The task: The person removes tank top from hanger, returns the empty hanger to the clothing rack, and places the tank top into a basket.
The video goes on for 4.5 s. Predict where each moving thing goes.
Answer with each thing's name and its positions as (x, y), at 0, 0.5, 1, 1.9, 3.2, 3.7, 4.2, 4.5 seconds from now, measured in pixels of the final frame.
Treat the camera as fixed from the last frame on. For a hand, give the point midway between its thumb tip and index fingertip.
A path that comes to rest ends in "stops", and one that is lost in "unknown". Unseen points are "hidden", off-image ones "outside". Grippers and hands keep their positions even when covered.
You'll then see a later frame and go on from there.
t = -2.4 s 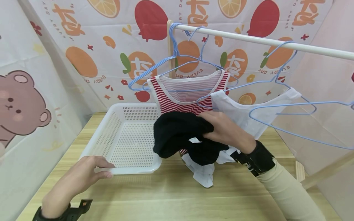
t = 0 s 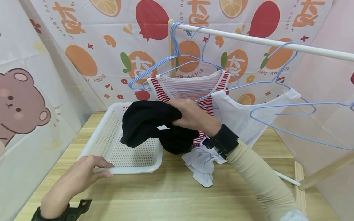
black tank top: (156, 122) (152, 120) (149, 119) (147, 118) (140, 114) (136, 111) (125, 106) (123, 106)
right hand: (157, 115) (153, 113) (151, 112) (149, 110) (137, 107) (133, 102) (126, 99) (125, 99)

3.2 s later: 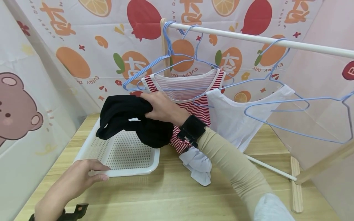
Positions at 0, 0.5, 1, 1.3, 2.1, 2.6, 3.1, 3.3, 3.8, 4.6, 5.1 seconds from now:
black tank top: (134, 115) (131, 112) (119, 107) (117, 107) (130, 108) (132, 110) (133, 114) (134, 115) (133, 118) (129, 120) (128, 122)
right hand: (132, 108) (127, 103) (120, 100) (119, 100) (129, 101) (130, 104) (129, 106) (129, 107) (128, 108) (123, 110) (122, 112)

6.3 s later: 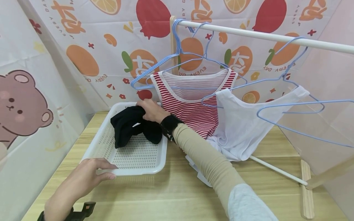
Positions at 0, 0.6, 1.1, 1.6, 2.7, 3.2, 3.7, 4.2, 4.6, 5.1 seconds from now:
black tank top: (134, 122) (135, 124) (134, 125) (134, 125) (136, 131) stops
right hand: (129, 111) (130, 113) (129, 114) (128, 114) (128, 116) (131, 125) (152, 133) (190, 112) (213, 99) (263, 79)

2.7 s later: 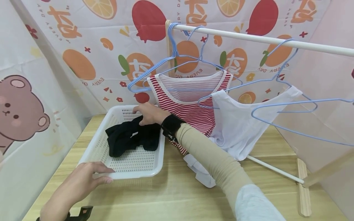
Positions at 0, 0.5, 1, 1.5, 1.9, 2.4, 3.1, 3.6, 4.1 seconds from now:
white tank top: (236, 126) (236, 126) (236, 126) (236, 126) (236, 126) (236, 126) (236, 126) (233, 129) (231, 121)
blue wire hanger: (273, 85) (273, 85) (273, 85) (273, 85) (273, 85) (273, 85) (272, 85) (268, 81) (271, 69)
right hand: (126, 118) (129, 128) (150, 135) (186, 113) (209, 100) (256, 80) (263, 78) (264, 78) (269, 70)

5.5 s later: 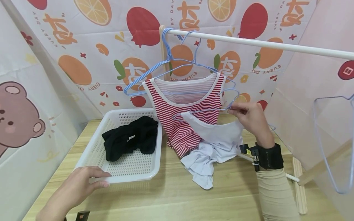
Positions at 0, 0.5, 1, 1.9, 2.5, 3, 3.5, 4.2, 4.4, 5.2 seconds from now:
white tank top: (215, 142) (215, 148) (215, 148) (212, 151) stops
blue wire hanger: (225, 115) (225, 123) (226, 124) (225, 127) (223, 129) (223, 129) (222, 128) (219, 131) (220, 130) (228, 127)
left hand: (99, 183) (99, 183) (101, 181) (160, 145) (173, 140) (173, 142) (172, 141) (171, 145) stops
right hand: (221, 110) (221, 119) (222, 121) (221, 123) (217, 126) (216, 126) (215, 126) (211, 126) (211, 124) (220, 118)

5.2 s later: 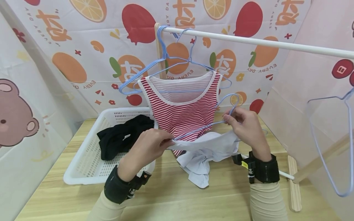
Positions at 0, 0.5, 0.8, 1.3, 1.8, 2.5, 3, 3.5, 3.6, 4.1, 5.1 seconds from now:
blue wire hanger: (223, 125) (227, 125) (229, 124) (235, 123) (226, 123) (214, 124) (210, 124) (209, 125) (209, 125) (211, 124) (220, 122)
left hand: (164, 142) (163, 142) (162, 142) (161, 143) (166, 143) (170, 144) (171, 145) (170, 149) (169, 150) (168, 150) (166, 151)
right hand: (216, 117) (220, 115) (221, 115) (229, 112) (223, 113) (211, 114) (208, 114) (206, 115) (207, 114) (209, 113) (217, 109)

